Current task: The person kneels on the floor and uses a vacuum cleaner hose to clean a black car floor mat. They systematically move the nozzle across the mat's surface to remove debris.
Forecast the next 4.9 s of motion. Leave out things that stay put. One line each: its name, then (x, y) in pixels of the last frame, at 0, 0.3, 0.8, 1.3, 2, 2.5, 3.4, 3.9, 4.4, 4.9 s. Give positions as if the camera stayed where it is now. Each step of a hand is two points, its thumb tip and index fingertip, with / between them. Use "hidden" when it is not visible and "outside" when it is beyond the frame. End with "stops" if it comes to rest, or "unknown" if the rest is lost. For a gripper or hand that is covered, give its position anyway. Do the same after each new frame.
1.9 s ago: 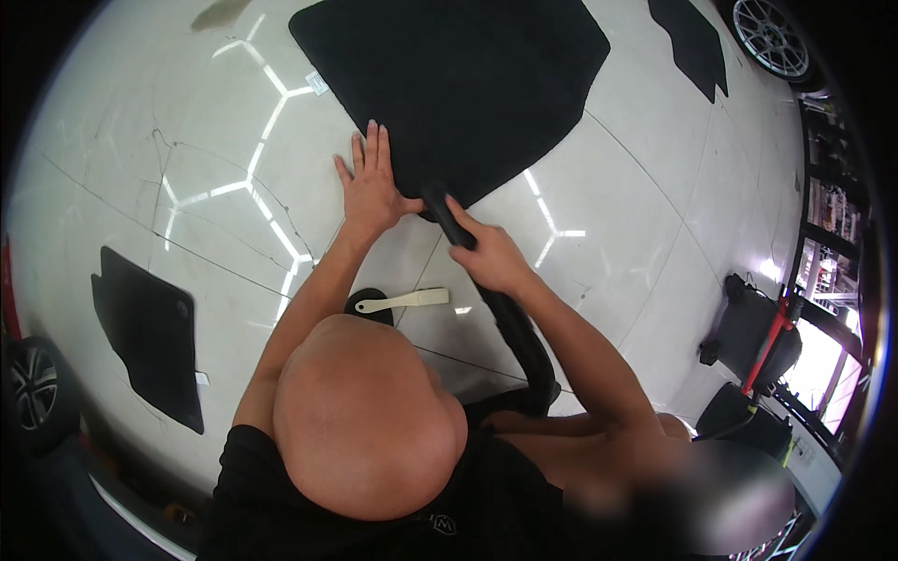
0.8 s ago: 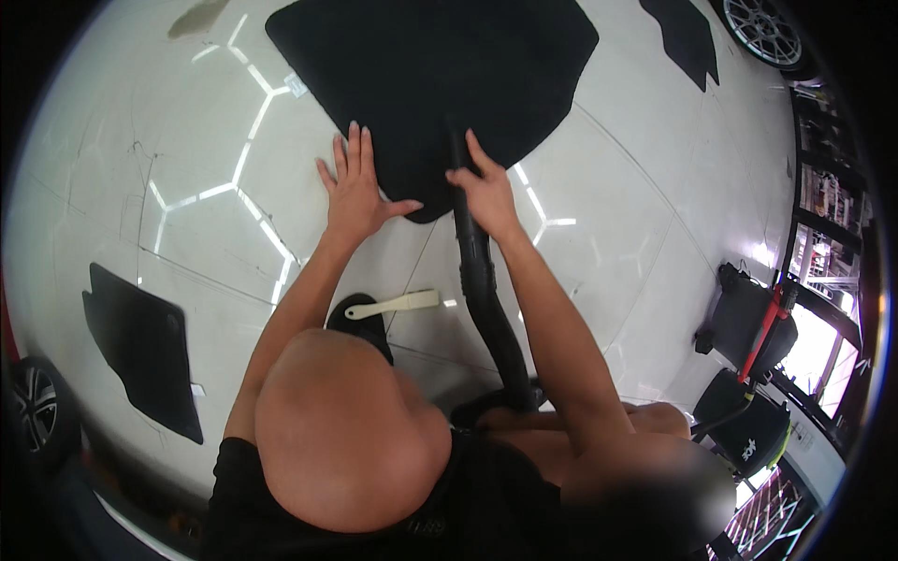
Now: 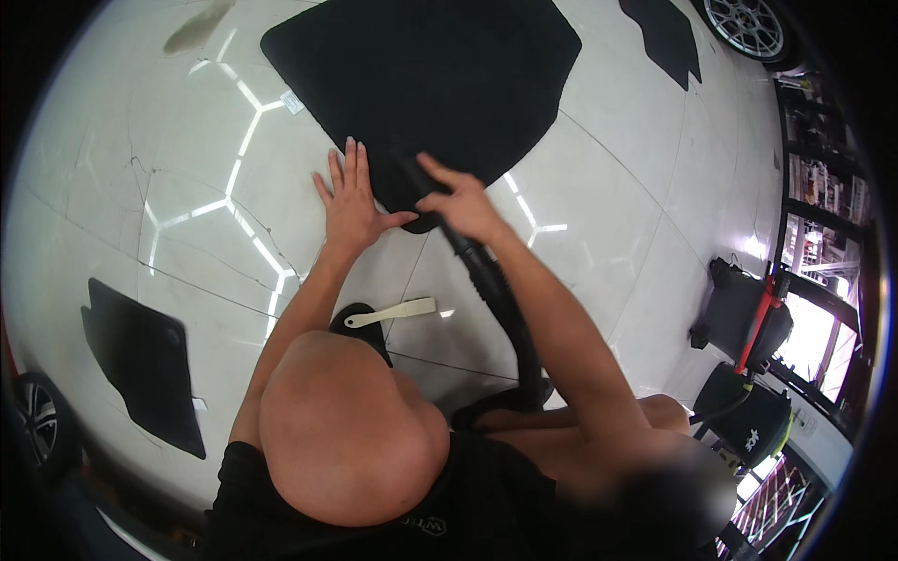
black vacuum hose with nozzle: (484, 273) (486, 281) (491, 266) (448, 274) (447, 280) (466, 286) (535, 276) (549, 239) (548, 241) (513, 263)
left hand: (408, 218)/(355, 146) (407, 219)/(352, 148) (411, 217)/(357, 145) (394, 217)/(350, 150) (406, 214)/(355, 147) (404, 214)/(351, 150) (413, 220)/(388, 152) (414, 223)/(395, 152) unknown
right hand: (422, 198)/(427, 150) (434, 205)/(438, 161) (469, 181)/(478, 148) (394, 222)/(395, 179) (413, 197)/(429, 154) (425, 217)/(436, 171) (494, 203)/(477, 174) (464, 200)/(449, 154) (488, 165)/(485, 127) (442, 203)/(431, 163)

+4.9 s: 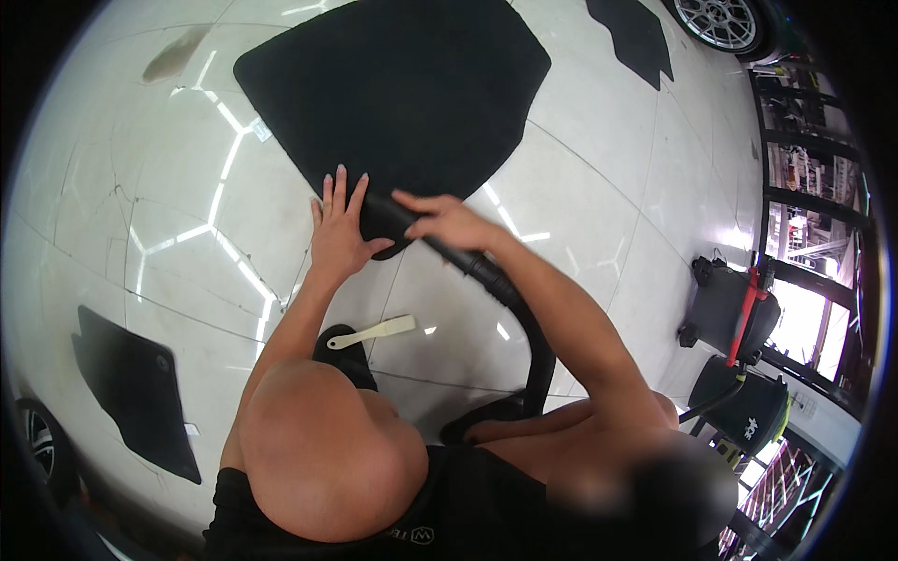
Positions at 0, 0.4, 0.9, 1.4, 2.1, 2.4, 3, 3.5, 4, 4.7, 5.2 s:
black vacuum hose with nozzle: (491, 276) (481, 273) (455, 279) (451, 296) (470, 275) (464, 286) (473, 291) (441, 305) (490, 292) (519, 275) (521, 243)
right hand: (418, 221)/(406, 182) (421, 207)/(420, 169) (397, 199)/(403, 162) (382, 220)/(388, 182) (421, 189)/(428, 158) (405, 213)/(412, 176) (404, 216)/(406, 176) (392, 211)/(406, 175) (424, 208)/(429, 173) (471, 182)/(480, 154) (520, 156)/(532, 139)

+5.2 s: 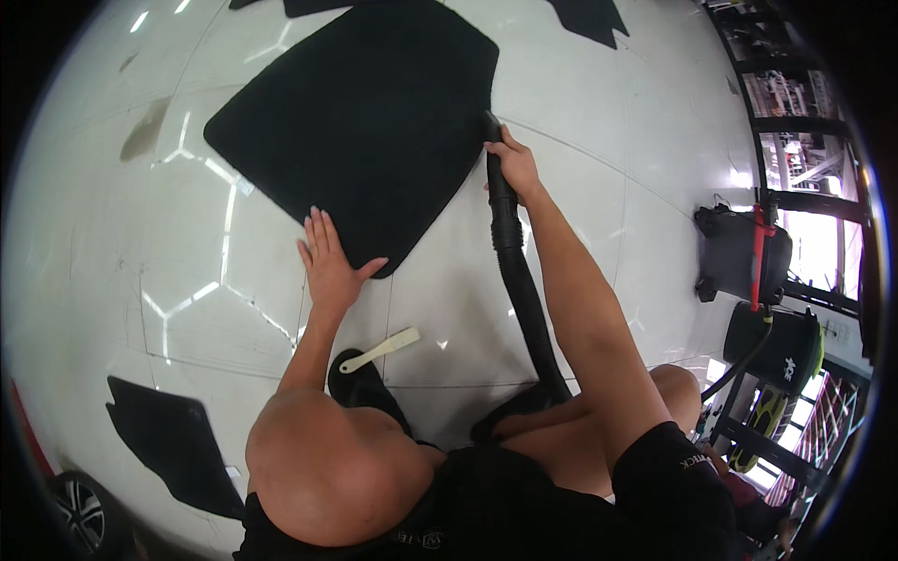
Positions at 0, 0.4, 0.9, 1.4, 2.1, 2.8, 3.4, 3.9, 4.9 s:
black vacuum hose with nozzle: (507, 236) (497, 252) (497, 268) (508, 292) (454, 313) (451, 311) (463, 312) (474, 302) (478, 302)
large black car floor mat: (362, 128) (362, 128) (352, 125) (373, 129) (385, 129) stops
left hand: (384, 262)/(323, 213) (388, 260)/(330, 212) (390, 258)/(327, 214) (402, 244)/(353, 196) (392, 243)/(339, 196) unknown
right hand: (483, 151)/(494, 130) (440, 179)/(443, 150) (465, 189)/(474, 156) (484, 209)/(498, 180) (390, 239)/(394, 201) (389, 229)/(401, 191) (402, 229)/(409, 190) (426, 221)/(428, 184) (432, 219)/(441, 183)

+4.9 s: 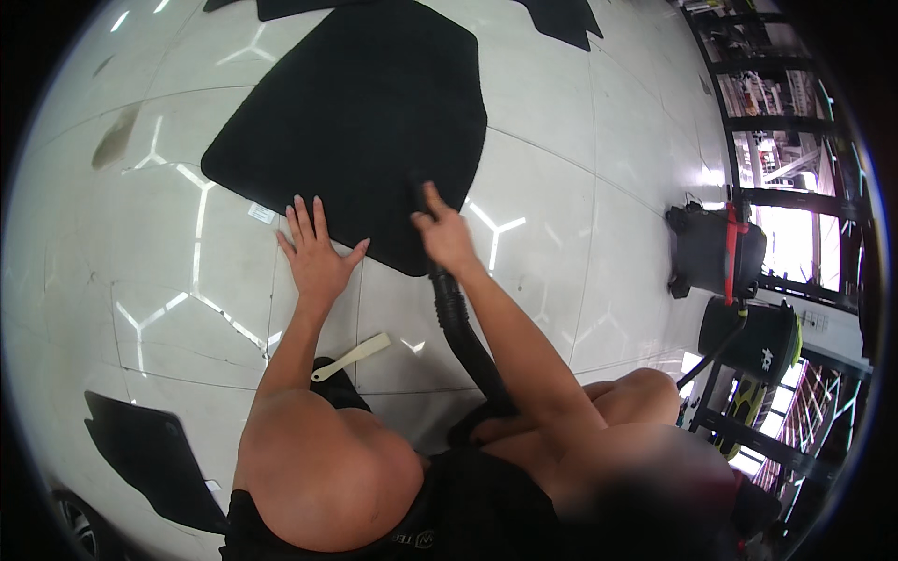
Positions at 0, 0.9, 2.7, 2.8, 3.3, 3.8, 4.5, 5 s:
black vacuum hose with nozzle: (450, 306) (462, 294) (493, 299) (481, 291) (484, 269) (465, 320) (477, 308) (486, 294)
left hand: (364, 243)/(317, 199) (364, 241)/(315, 197) (346, 279)/(286, 217) unknown
right hand: (402, 224)/(412, 187) (421, 211)/(427, 184) (429, 222)/(425, 193) (426, 221)/(423, 187) (439, 194)/(441, 173) (399, 255)/(393, 219) (412, 239)/(410, 202) (433, 215)/(437, 184)

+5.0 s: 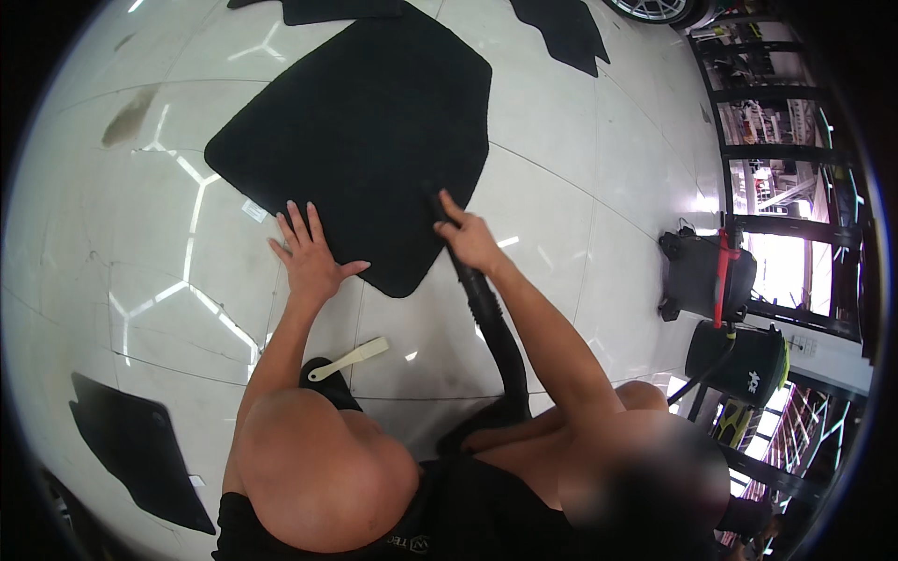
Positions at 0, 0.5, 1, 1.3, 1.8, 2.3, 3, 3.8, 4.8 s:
black vacuum hose with nozzle: (484, 304) (457, 285) (574, 220) (546, 295) (453, 318) (445, 310) (429, 335) (445, 317) (433, 337)
right hand: (437, 224)/(443, 194) (432, 192)/(439, 170) (514, 162)/(509, 136) (494, 205)/(493, 170) (397, 241)/(400, 212) (381, 233)/(385, 203) (363, 258)/(371, 218) (384, 229)/(393, 195) (381, 251)/(387, 217)

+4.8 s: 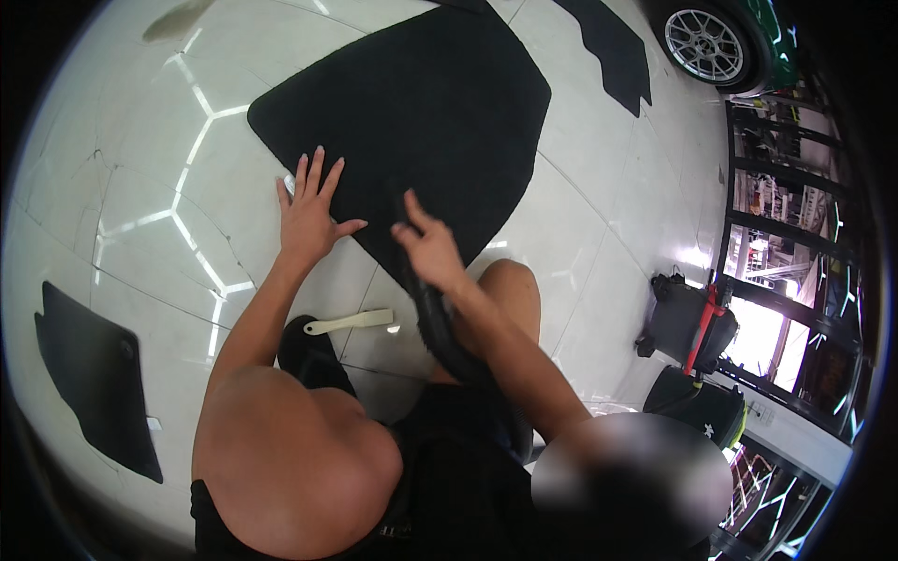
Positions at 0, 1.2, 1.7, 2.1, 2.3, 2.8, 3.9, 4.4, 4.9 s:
black vacuum hose with nozzle: (435, 320) (429, 323) (453, 313) (427, 330) (464, 296) (413, 311) (442, 330) (423, 354) (478, 325)
right hand: (406, 221)/(419, 189) (399, 227)/(413, 195) (426, 226)/(437, 196) (383, 240)/(391, 202) (435, 204)/(451, 176) (373, 213)/(387, 176) (422, 231)/(441, 202) (396, 263)/(409, 236) (471, 228)/(480, 211)

